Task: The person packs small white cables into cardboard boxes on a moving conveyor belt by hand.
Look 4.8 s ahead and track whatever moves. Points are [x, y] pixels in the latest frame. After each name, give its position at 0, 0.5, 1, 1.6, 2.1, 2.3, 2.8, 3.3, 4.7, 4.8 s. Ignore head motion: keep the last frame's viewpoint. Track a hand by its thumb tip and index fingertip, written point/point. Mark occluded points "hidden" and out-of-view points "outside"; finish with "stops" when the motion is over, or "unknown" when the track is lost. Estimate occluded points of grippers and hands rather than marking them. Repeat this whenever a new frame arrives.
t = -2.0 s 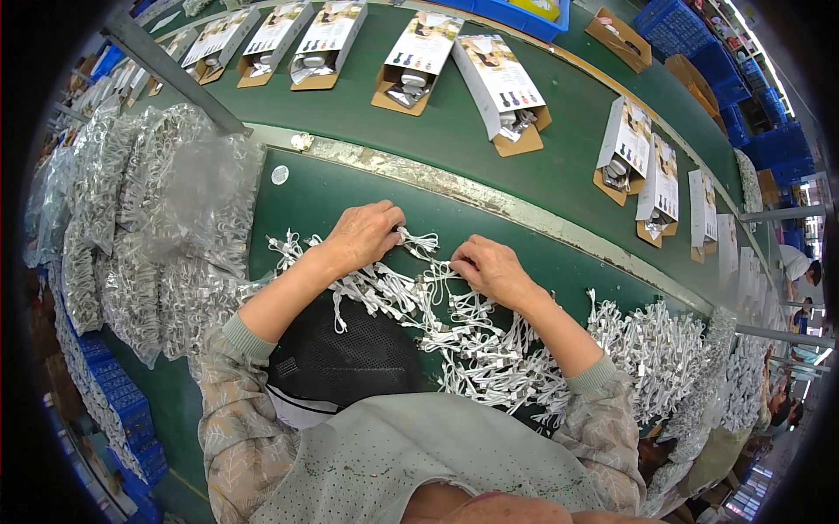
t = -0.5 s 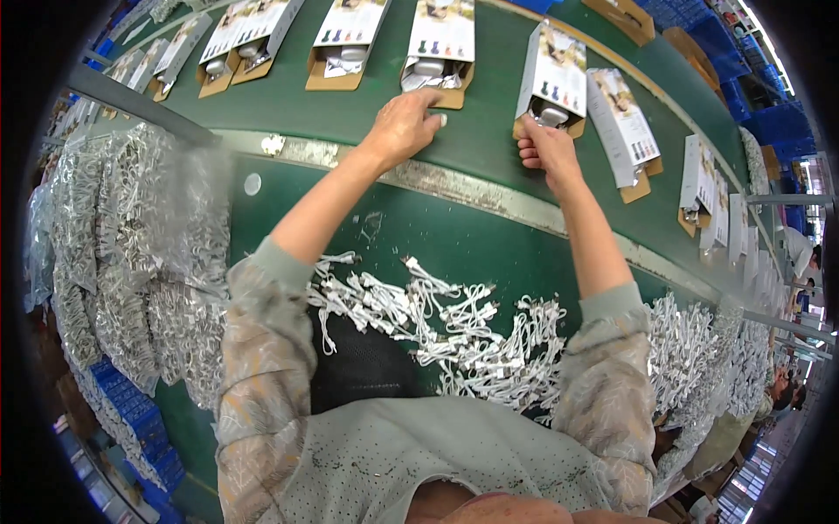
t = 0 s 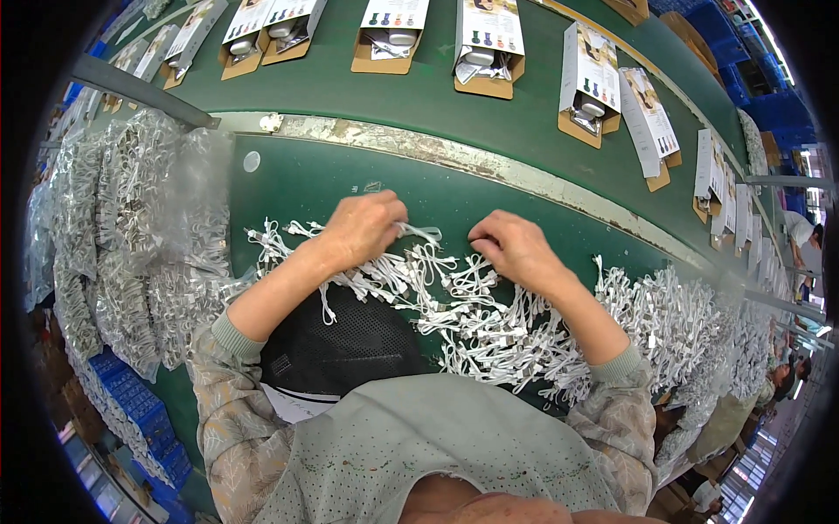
bundled white cable: [418, 234] [401, 188] [394, 66] hidden hidden hidden hidden hidden hidden hidden
bundled white cable: [471, 276] [474, 275] [493, 74] hidden hidden hidden hidden hidden hidden hidden
bundled white cable: hidden hidden hidden hidden [499, 193] [503, 131] hidden hidden hidden hidden
bundled white cable: hidden hidden hidden hidden [387, 181] [383, 163] [387, 95] [430, 54] hidden hidden
bundled white cable: hidden hidden hidden hidden hidden [483, 219] [483, 219] [483, 219] [357, 101] [344, 76]
left hand: [393, 226]/[395, 221] [382, 203]/[375, 207] [389, 81]/[384, 90] [428, 299]/[463, 259] [388, 180]/[384, 177] [367, 145]/[369, 142] [367, 98]/[364, 93] [426, 54]/[423, 49] [344, 119]/[342, 121] [336, 96]/[333, 98]
right hand: [480, 248]/[476, 241] [496, 276]/[497, 266] [494, 83]/[489, 92] [477, 302]/[478, 276] [504, 182]/[504, 186] [509, 120]/[508, 130] [532, 78]/[534, 76] [534, 132]/[531, 122] [419, 74]/[415, 81] [431, 66]/[419, 81]

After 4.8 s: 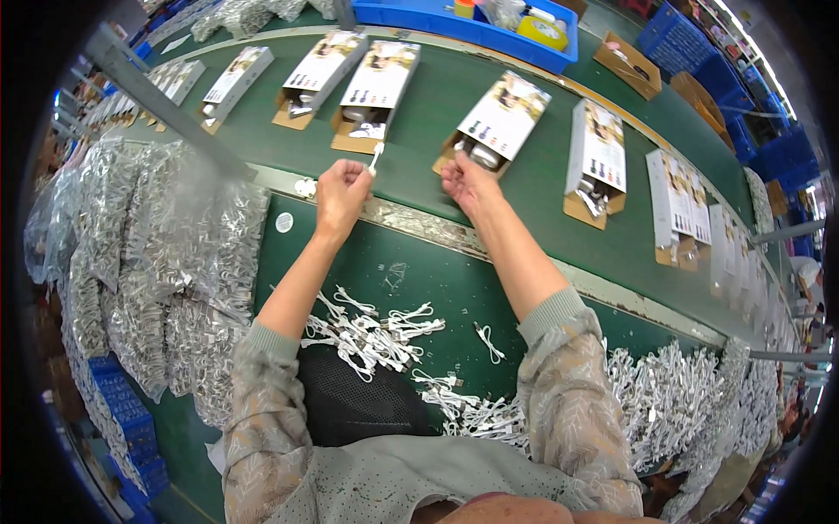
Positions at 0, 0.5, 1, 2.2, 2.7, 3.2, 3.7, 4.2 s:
bundled white cable: [489, 343] [489, 343] [489, 343] [489, 343] [489, 343] [489, 343] [489, 343] [459, 292]
bundled white cable: hidden hidden [491, 312] [497, 197] hidden hidden hidden hidden
bundled white cable: hidden hidden hidden [430, 229] [441, 236] [466, 188] [489, 167] hidden
bundled white cable: hidden hidden hidden hidden hidden [398, 233] [380, 221] [351, 172]
bundled white cable: hidden hidden hidden [422, 276] [427, 281] [407, 256] [404, 249] [406, 249]
left hand: [366, 174]/[363, 176] [480, 285]/[484, 244] [442, 312]/[438, 303] [429, 242]/[418, 247] [435, 251]/[433, 251] [390, 239]/[394, 229] [371, 228]/[375, 212] [344, 185]/[343, 170]
right hand: [455, 151]/[443, 165] [554, 362]/[582, 342] [494, 329]/[497, 330] [501, 204]/[497, 209] [470, 213]/[471, 202] [475, 204]/[476, 195] [479, 204]/[481, 194] [470, 303]/[476, 299]

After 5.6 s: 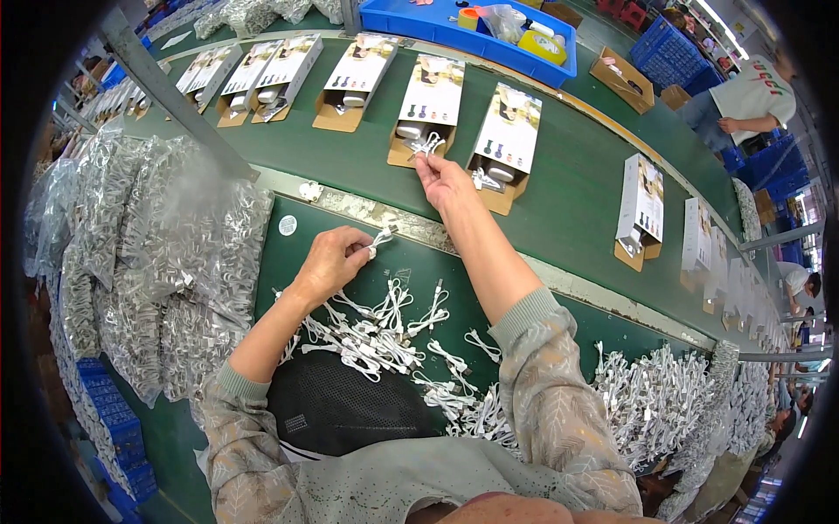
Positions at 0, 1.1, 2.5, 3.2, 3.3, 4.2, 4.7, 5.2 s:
bundled white cable: hidden hidden [459, 215] [379, 138] [391, 129] hidden hidden hidden
bundled white cable: hidden hidden [480, 353] [465, 319] [459, 319] [446, 223] hidden hidden
left hand: [366, 254]/[368, 244] [423, 288]/[458, 278] [433, 205]/[434, 186] [383, 156]/[376, 160] [394, 145]/[387, 150] [400, 226]/[414, 217] [354, 317]/[370, 284] [366, 272]/[371, 263]
right hand: [429, 152]/[424, 153] [494, 338]/[498, 336] [487, 187]/[483, 202] [489, 331]/[491, 329] [483, 330]/[486, 328] [455, 234]/[451, 249] [447, 141]/[451, 143] [424, 291]/[421, 268]

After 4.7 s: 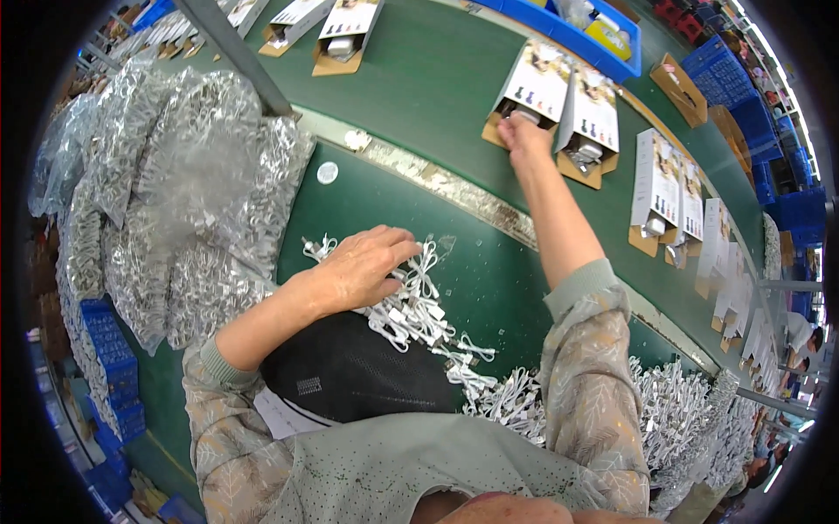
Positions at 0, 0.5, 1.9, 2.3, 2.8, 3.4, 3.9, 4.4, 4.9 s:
bundled white cable: hidden [412, 233] [478, 117] hidden hidden hidden hidden hidden hidden
bundled white cable: hidden [455, 246] [537, 273] [556, 272] [571, 211] hidden hidden hidden hidden
bundled white cable: hidden hidden [481, 252] [481, 252] [527, 241] [427, 102] [484, 108] hidden hidden
bundled white cable: hidden hidden hidden hidden hidden [480, 249] [480, 249] [481, 270] [457, 223]
bundled white cable: hidden hidden hidden hidden hidden [487, 276] [487, 276] [498, 283] [502, 255]
left hand: [390, 284]/[412, 251] [407, 237]/[413, 227] [479, 129]/[469, 128] [516, 171]/[511, 165] [522, 257]/[513, 266] [446, 115]/[442, 126] [484, 143]/[487, 126] [464, 261]/[481, 248] [445, 234]/[437, 231]
right hand: [505, 113]/[507, 116] [465, 265]/[465, 240] [525, 270]/[525, 277] [561, 262]/[553, 254] [568, 217]/[562, 212] [534, 119]/[533, 117] [531, 210]/[534, 223] [502, 292]/[509, 286] [519, 262]/[518, 267]

